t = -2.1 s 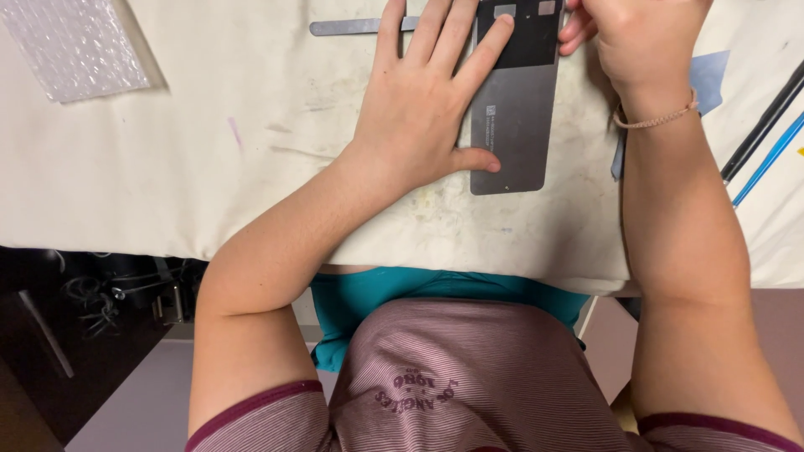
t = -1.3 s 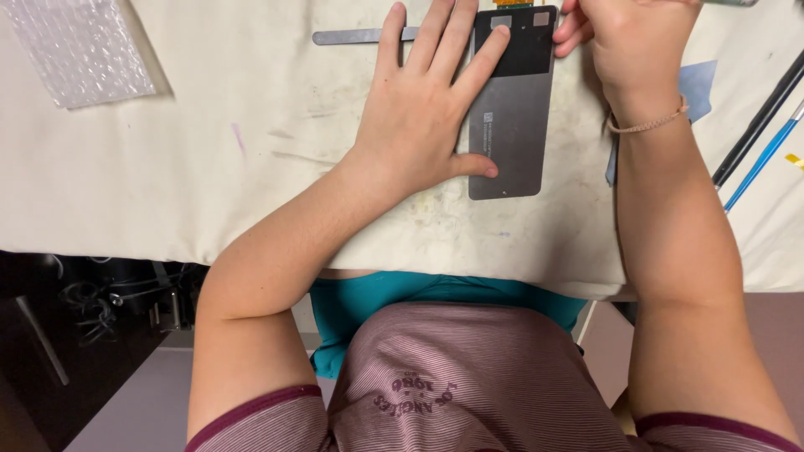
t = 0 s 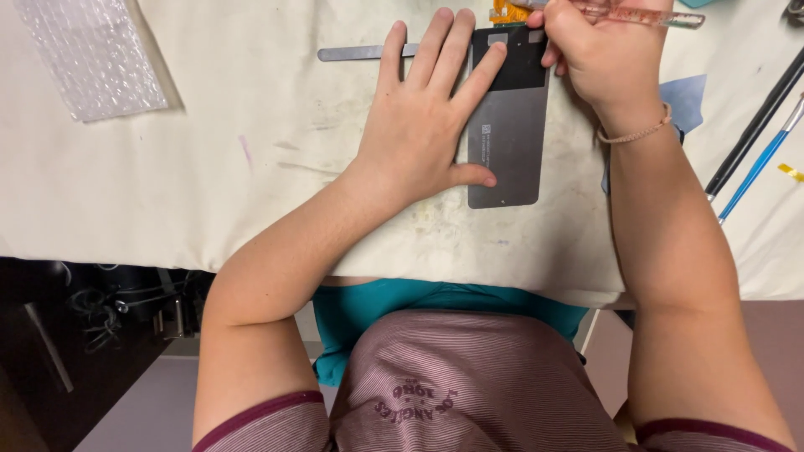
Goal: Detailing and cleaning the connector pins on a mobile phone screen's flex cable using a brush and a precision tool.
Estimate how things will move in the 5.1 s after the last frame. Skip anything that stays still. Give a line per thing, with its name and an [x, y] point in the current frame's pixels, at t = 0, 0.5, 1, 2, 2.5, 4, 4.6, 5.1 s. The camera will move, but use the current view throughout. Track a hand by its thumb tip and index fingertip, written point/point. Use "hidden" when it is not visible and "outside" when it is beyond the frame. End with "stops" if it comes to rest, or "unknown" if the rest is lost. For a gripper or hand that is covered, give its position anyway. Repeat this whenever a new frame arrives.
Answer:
phone screen with orange flex cable: [507, 117] [507, 118] [502, 127] [496, 143] [492, 147] [491, 156] [486, 170] [484, 180]
brush with clear pink glitter handle: [607, 13] [607, 11] [622, 11] [633, 16] [622, 16] [625, 11] [617, 17] [605, 37]
left hand: [492, 183]/[500, 44] [491, 184]/[500, 45] [481, 194]/[495, 62] [472, 209]/[506, 67] [469, 211]/[510, 77] [466, 220]/[506, 87] [452, 236]/[492, 104] [456, 246]/[521, 86]
right hand: [559, 8]/[541, 23] [561, 4]/outside [567, 12]/[577, 3] [573, 25]/[564, 35] [568, 24]/[556, 37] [568, 22]/[549, 33] [557, 26]/[566, 33] [552, 45]/[569, 36]

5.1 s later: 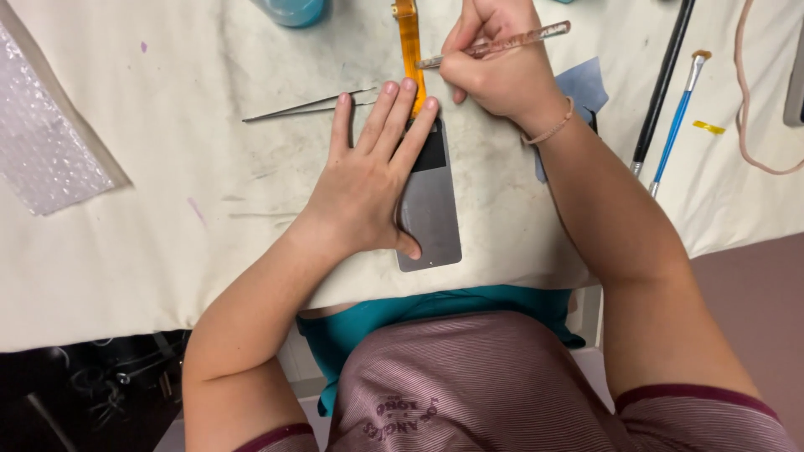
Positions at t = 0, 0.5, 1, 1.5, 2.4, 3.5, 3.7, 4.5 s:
brush with clear pink glitter handle: [494, 46] [498, 37] [493, 44] [488, 40] [502, 33] [494, 36] [492, 30] [485, 26]
left hand: [416, 259]/[431, 104] [412, 257]/[428, 106] [410, 257]/[428, 105] [411, 256]/[425, 106] [412, 258]/[429, 108] [411, 260]/[429, 114] [412, 260]/[430, 114] [410, 266]/[430, 121]
right hand: [451, 62]/[461, 53] [447, 53]/[457, 59] [444, 58]/[443, 69] [443, 47]/[440, 59] [457, 43]/[451, 60] [453, 51]/[455, 62] [443, 41]/[443, 55] [443, 28]/[445, 33]

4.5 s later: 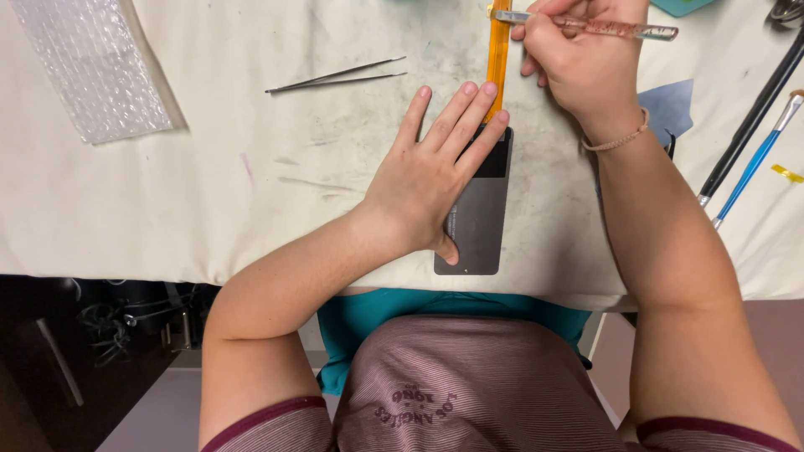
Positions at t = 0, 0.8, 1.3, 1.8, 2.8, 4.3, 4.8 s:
brush with clear pink glitter handle: [583, 25] [586, 22] [599, 19] [595, 24] [592, 33] [552, 55] [554, 51]
right hand: [536, 20]/[539, 25] [536, 19]/[536, 31] [549, 17]/[537, 38] [549, 14]/[549, 41] [545, 26]/[551, 42] [539, 42]/[522, 33] [532, 31]/[516, 27]

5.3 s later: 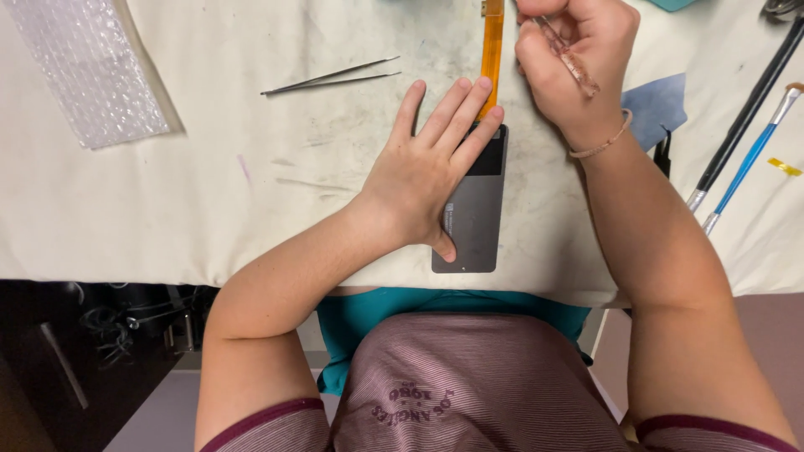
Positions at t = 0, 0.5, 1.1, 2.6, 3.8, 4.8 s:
phone screen with orange flex cable: [471, 198] [470, 197] [470, 199] [481, 152] stops
brush with clear pink glitter handle: [557, 43] [540, 34] [552, 36] [572, 41] [556, 41] [561, 45]
left hand: [444, 258]/[497, 109] [446, 257]/[499, 108] [445, 257]/[498, 109] [476, 230]/[502, 116] stops
right hand: [536, 27]/[520, 29] [523, 20]/[513, 19] [536, 23]/[522, 29] [511, 51]/[505, 55] [517, 56]/[511, 54] [502, 56]/[501, 52]

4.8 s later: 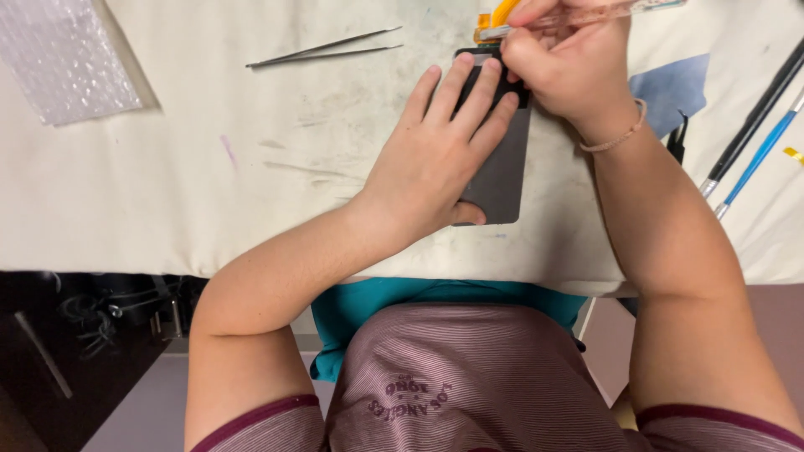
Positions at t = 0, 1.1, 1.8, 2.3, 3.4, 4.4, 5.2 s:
brush with clear pink glitter handle: [582, 18] [574, 10] [576, 4] [578, 1] [574, 3] [561, 11] [577, 11]
right hand: [516, 29]/[516, 24] [516, 23]/[516, 18] [526, 20]/[520, 19] [528, 14]/[522, 16] [512, 16]/[526, 12] [511, 14]/[520, 16] [526, 5]/[529, 4]

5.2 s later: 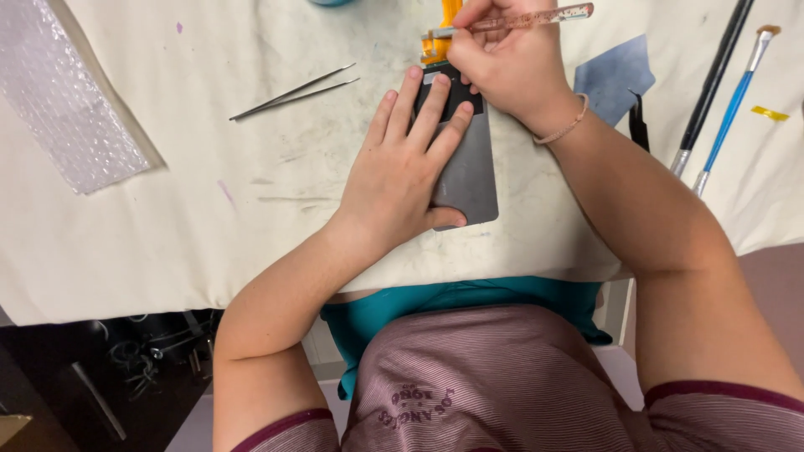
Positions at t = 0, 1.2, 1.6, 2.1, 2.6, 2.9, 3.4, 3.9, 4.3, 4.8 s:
brush with clear pink glitter handle: [509, 23] [735, 89] [699, 114] stops
blue-handled brush: [730, 118] hidden outside [651, 76] [505, 36] hidden hidden hidden hidden hidden
left hand: [462, 224]/[470, 104] [496, 213]/[460, 114] [497, 215]/[458, 113] [485, 214]/[459, 113] stops
right hand: [461, 27]/[462, 26] [738, 127]/[769, 72] [763, 98]/outside [485, 11]/[464, 53] [473, 37]/[465, 62] [469, 36]/[466, 66] [472, 42]/[461, 65] [474, 38]/[468, 64] [482, 43]/[479, 76] [487, 46]/[484, 76]

